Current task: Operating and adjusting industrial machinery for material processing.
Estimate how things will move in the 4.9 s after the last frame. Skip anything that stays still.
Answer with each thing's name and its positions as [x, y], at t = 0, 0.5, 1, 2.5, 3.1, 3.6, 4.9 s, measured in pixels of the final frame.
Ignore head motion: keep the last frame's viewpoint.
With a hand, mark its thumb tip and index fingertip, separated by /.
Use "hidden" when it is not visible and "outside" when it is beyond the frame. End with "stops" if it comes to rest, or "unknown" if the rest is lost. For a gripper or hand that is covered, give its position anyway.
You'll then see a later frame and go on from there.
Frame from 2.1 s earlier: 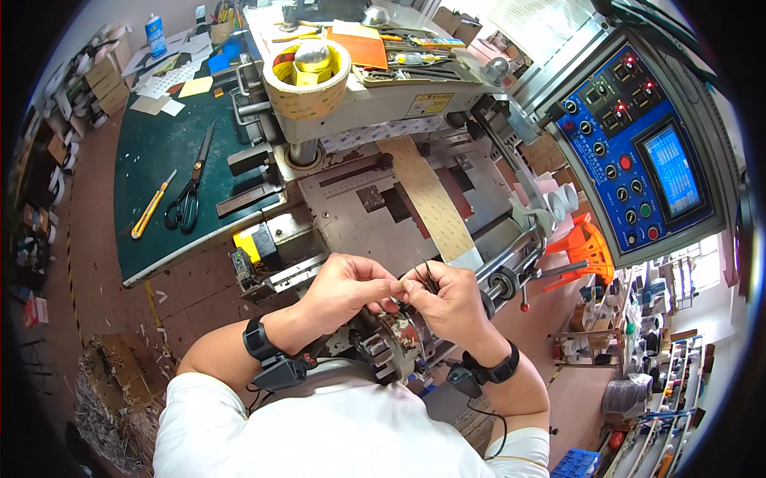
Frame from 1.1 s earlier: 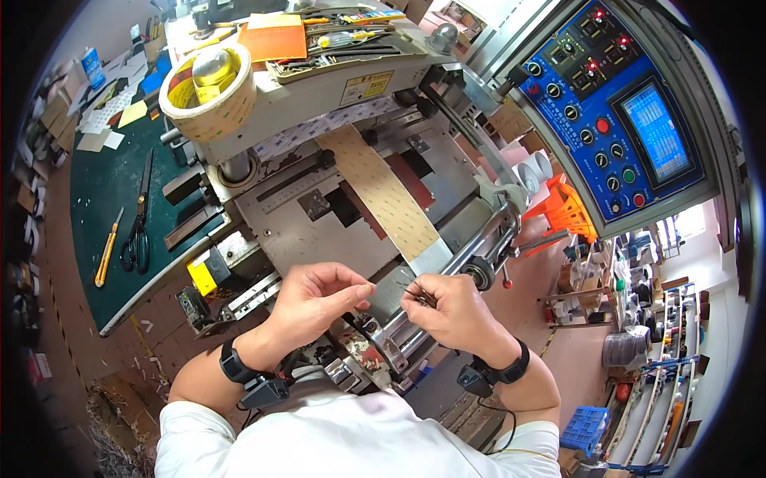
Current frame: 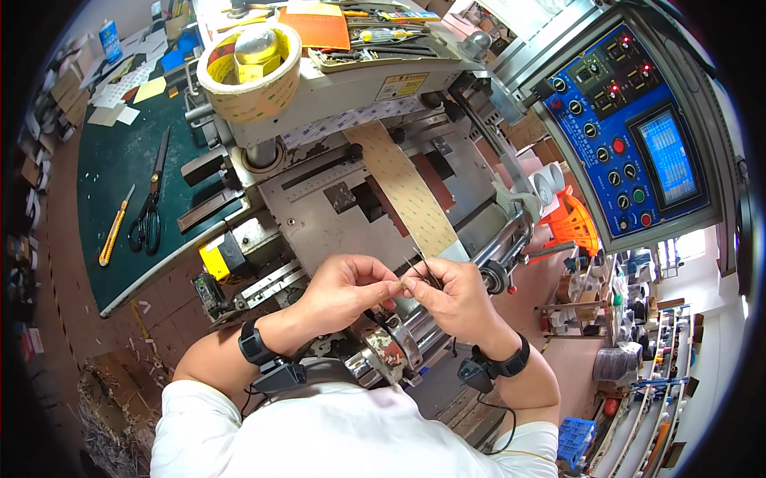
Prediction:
black tweezers: [430, 276] [431, 276] [433, 267] [419, 266] [421, 264] [460, 262] [398, 276]
tiny die-cut adhesive piece: [401, 286] [402, 286] [399, 277] [390, 271] [389, 266] hidden [385, 266]
left hand: [397, 283]/[398, 285] [398, 285]/[398, 287] [395, 281]/[393, 280] [381, 279]/[387, 270] [383, 273]/[387, 263] [381, 274]/[378, 264] [375, 271]/[379, 264]
right hand: [408, 282]/[407, 285] [410, 283]/[409, 287] [412, 273]/[409, 278] [394, 270]/[391, 275] [398, 264]/[391, 272] [437, 264]/[433, 263] [403, 289]/[401, 265]

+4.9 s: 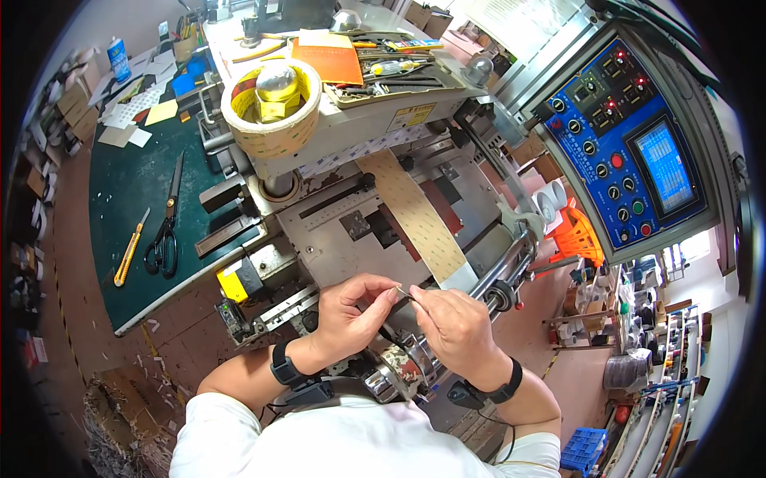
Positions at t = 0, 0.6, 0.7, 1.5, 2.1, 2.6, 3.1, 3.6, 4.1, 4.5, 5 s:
black tweezers: [413, 299] [424, 290] [460, 277] [442, 266] [441, 266] [441, 264] [450, 261] [442, 307] [462, 284] [427, 287] [425, 284]
left hand: [391, 294]/[394, 287] [391, 294]/[391, 291] [404, 304]/[398, 299] [412, 293]/[411, 285] unknown
right hand: [417, 310]/[416, 288] [432, 306]/[431, 287] [457, 281]/[457, 269] [446, 272]/[451, 273] [447, 271]/[452, 272] [446, 272]/[451, 271] [452, 264]/[457, 265] [442, 295]/[436, 294] [456, 282]/[457, 277] [432, 297]/[433, 288] [431, 294]/[434, 287]

